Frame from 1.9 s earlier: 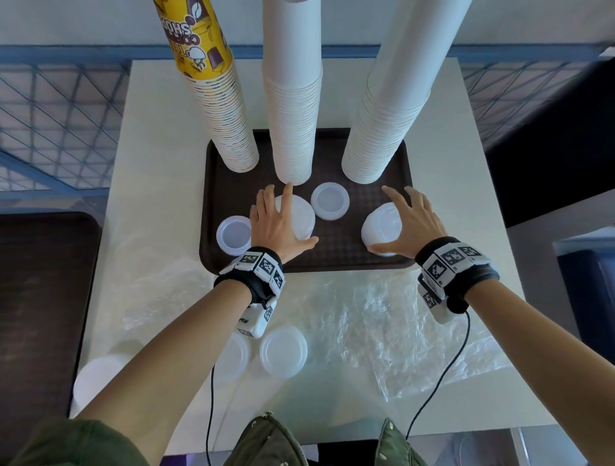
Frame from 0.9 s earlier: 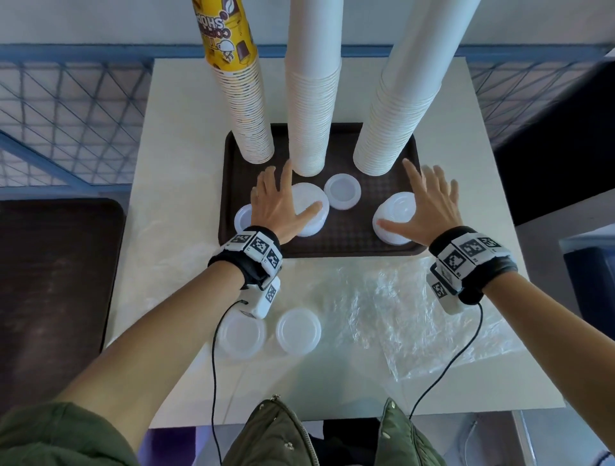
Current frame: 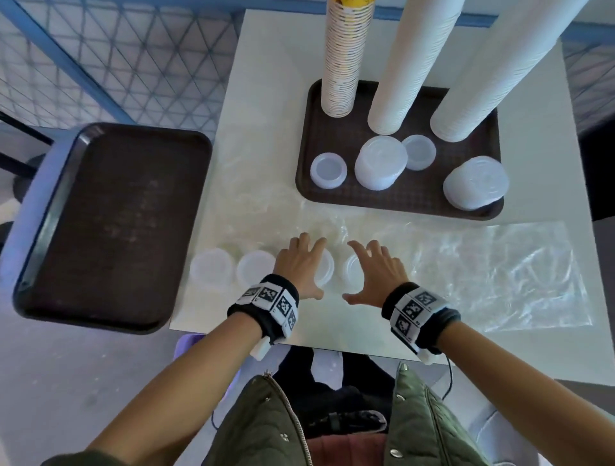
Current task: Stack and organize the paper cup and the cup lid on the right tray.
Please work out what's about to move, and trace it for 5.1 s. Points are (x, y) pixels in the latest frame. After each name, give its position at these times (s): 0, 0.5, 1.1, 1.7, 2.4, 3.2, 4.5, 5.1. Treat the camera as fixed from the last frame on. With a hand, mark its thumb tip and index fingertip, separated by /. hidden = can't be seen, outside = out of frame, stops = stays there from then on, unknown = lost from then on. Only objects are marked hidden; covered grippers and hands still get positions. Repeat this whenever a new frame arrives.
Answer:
stack of small translucent lids: (355, 271) (353, 273) (363, 265) (427, 202) (416, 143) (413, 145) (427, 158) (427, 158)
stack of small translucent lids: (320, 267) (319, 267) (320, 262) (332, 240) (346, 219) (340, 214) (382, 181) (445, 133)
left hand: (318, 295)/(322, 241) (316, 292)/(319, 244) (323, 289)/(318, 242) (337, 265)/(327, 222) (358, 245)/(343, 203) (350, 238)/(337, 198) (389, 208)/(379, 163) (442, 157)/(442, 114)
right hand: (342, 297)/(350, 241) (346, 294)/(352, 246) (354, 287)/(362, 244) (411, 222)/(428, 186) (411, 162)/(423, 125) (404, 167)/(414, 131) (440, 164)/(463, 113) (435, 306)/(446, 266)

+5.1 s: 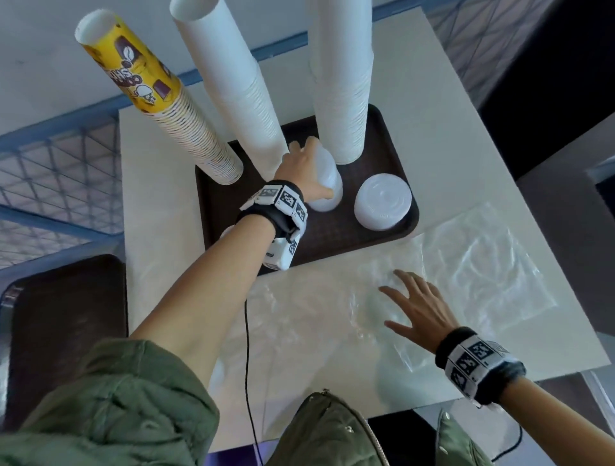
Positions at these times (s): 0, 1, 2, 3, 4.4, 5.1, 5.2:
stack of small translucent lids: hidden hidden hidden (189, 387) (210, 299) (220, 241) (220, 241)
stack of small translucent lids: hidden hidden hidden (158, 392) (137, 366) (158, 355) (159, 354)
left hand: (330, 195)/(315, 151) (332, 205)/(325, 158) (270, 194)/(266, 177) (178, 406)/(160, 358) (165, 376)/(143, 340) (185, 368)/(162, 329) (185, 369)/(163, 329)
right hand: (387, 344)/(385, 296) (385, 335)/(385, 293) (366, 302)/(368, 282) (201, 405)/(184, 353) (211, 324)/(214, 273) (224, 264)/(226, 220) (224, 264)/(227, 220)

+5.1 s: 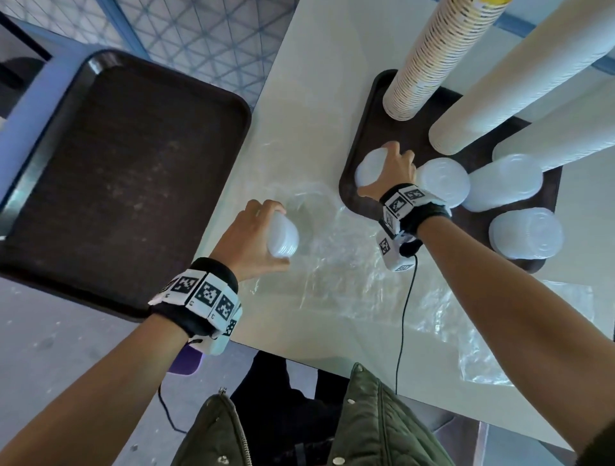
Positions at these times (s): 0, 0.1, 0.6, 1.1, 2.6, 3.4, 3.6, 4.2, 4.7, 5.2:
stack of small translucent lids: (372, 168) (371, 169) (371, 170) (369, 171) (388, 184) hidden hidden (385, 180) (390, 148) (386, 146)
stack of small translucent lids: (281, 235) (282, 235) (276, 241) (278, 238) (387, 168) (390, 169) (390, 167) (392, 160) (401, 128) (399, 126)
left hand: (288, 262)/(283, 212) (287, 263)/(282, 213) (282, 267)/(277, 218) (282, 264)/(279, 214) (379, 197)/(398, 150) (388, 189)/(401, 149) (388, 194)/(398, 150) (397, 177)/(392, 166) (406, 143)/(400, 134) (454, 203)/(452, 176)
right hand: (357, 191)/(384, 152) (356, 191)/(384, 153) (357, 189)/(382, 152) (354, 192)/(381, 144) (357, 324)/(373, 280) (400, 294)/(417, 272) (443, 283)/(452, 270) (513, 199)/(539, 171) (508, 181)/(517, 167) (518, 237)/(549, 215)

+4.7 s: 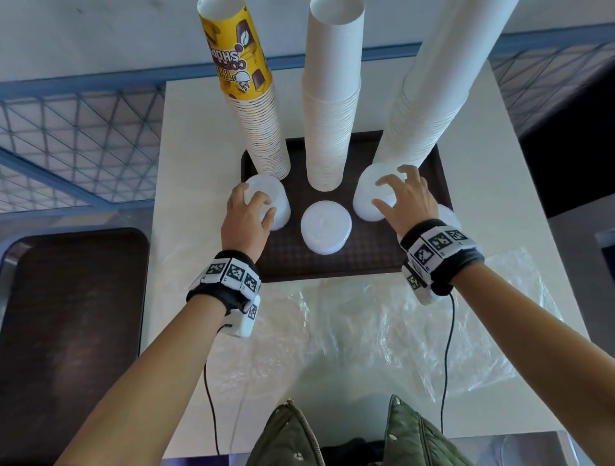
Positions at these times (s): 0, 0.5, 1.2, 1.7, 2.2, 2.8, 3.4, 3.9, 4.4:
stack of wide white lids: (326, 227) (329, 224) (370, 239) (380, 237) (355, 234) (336, 238) (336, 237) (346, 237) (364, 240)
stack of wide white lids: (442, 221) (423, 230) (422, 219) (424, 213) (418, 211) (416, 210) (415, 216) (415, 216) (416, 208)
left hand: (271, 211)/(266, 204) (337, 241)/(328, 217) (378, 254)/(370, 231) (393, 253)/(377, 229) (376, 253)/(352, 230) (355, 256)/(333, 236) (355, 255)/(333, 236) (369, 259)/(337, 228) (373, 240)/(347, 212)
right hand: (375, 200)/(380, 183) (416, 240)/(435, 207) (418, 238)/(426, 207) (426, 244)/(444, 183) (406, 236)/(427, 179) (404, 236)/(416, 190) (407, 237)/(415, 193) (407, 242)/(425, 182) (435, 231)/(422, 213)

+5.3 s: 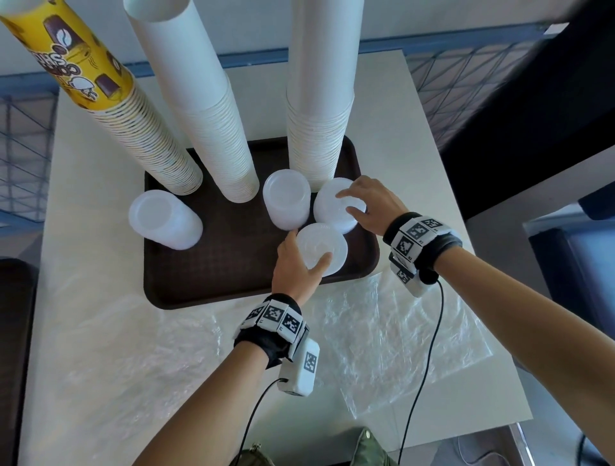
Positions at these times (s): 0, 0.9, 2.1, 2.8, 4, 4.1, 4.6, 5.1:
stack of wide white lids: (321, 249) (318, 250) (318, 250) (338, 247) (341, 247) (341, 247) (341, 247) (347, 246)
stack of wide white lids: (337, 205) (337, 203) (336, 202) (323, 197) (335, 195) stops
stack of small translucent lids: (288, 211) (265, 223) (256, 225) stops
stack of small translucent lids: (286, 194) (258, 205) (250, 209) stops
left hand: (329, 252)/(299, 229) (277, 208)/(256, 176) (291, 259)/(280, 241) (330, 237)/(307, 230) (319, 196)/(318, 210) (320, 196)/(317, 210) (325, 233)/(309, 228) (328, 241)/(327, 243)
right hand: (349, 208)/(337, 195) (342, 207)/(338, 196) (336, 192)/(351, 162) (323, 200)/(331, 169) (340, 193)/(347, 181) (339, 192)/(348, 179) (348, 233)/(365, 214) (347, 242)/(361, 231)

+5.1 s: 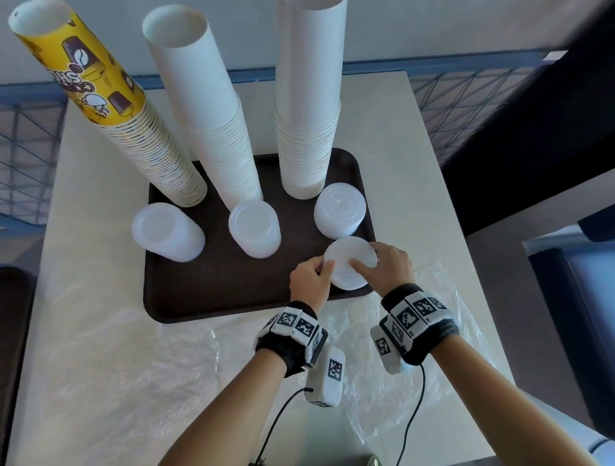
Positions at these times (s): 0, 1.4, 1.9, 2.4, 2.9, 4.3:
stack of small translucent lids: (258, 240) (250, 243) (288, 274) (298, 270) (298, 268) (287, 272)
stack of small translucent lids: (254, 225) (247, 227) (288, 263) (300, 258) (301, 256) (294, 259)
stack of small translucent lids: (182, 240) (184, 246) (255, 244) (291, 223) (294, 224) (276, 224)
stack of small translucent lids: (162, 229) (168, 232) (248, 228) (291, 207) (293, 207) (282, 209)
left hand: (331, 257)/(329, 259) (183, 233)/(162, 202) (258, 232)/(248, 197) (299, 211)/(293, 179) (301, 211)/(297, 178) (253, 155)/(190, 105)
right hand: (350, 259)/(363, 248) (240, 246)/(238, 210) (279, 300)/(286, 267) (282, 302)/(297, 270) (280, 293)/(298, 263) (284, 105)/(338, 51)

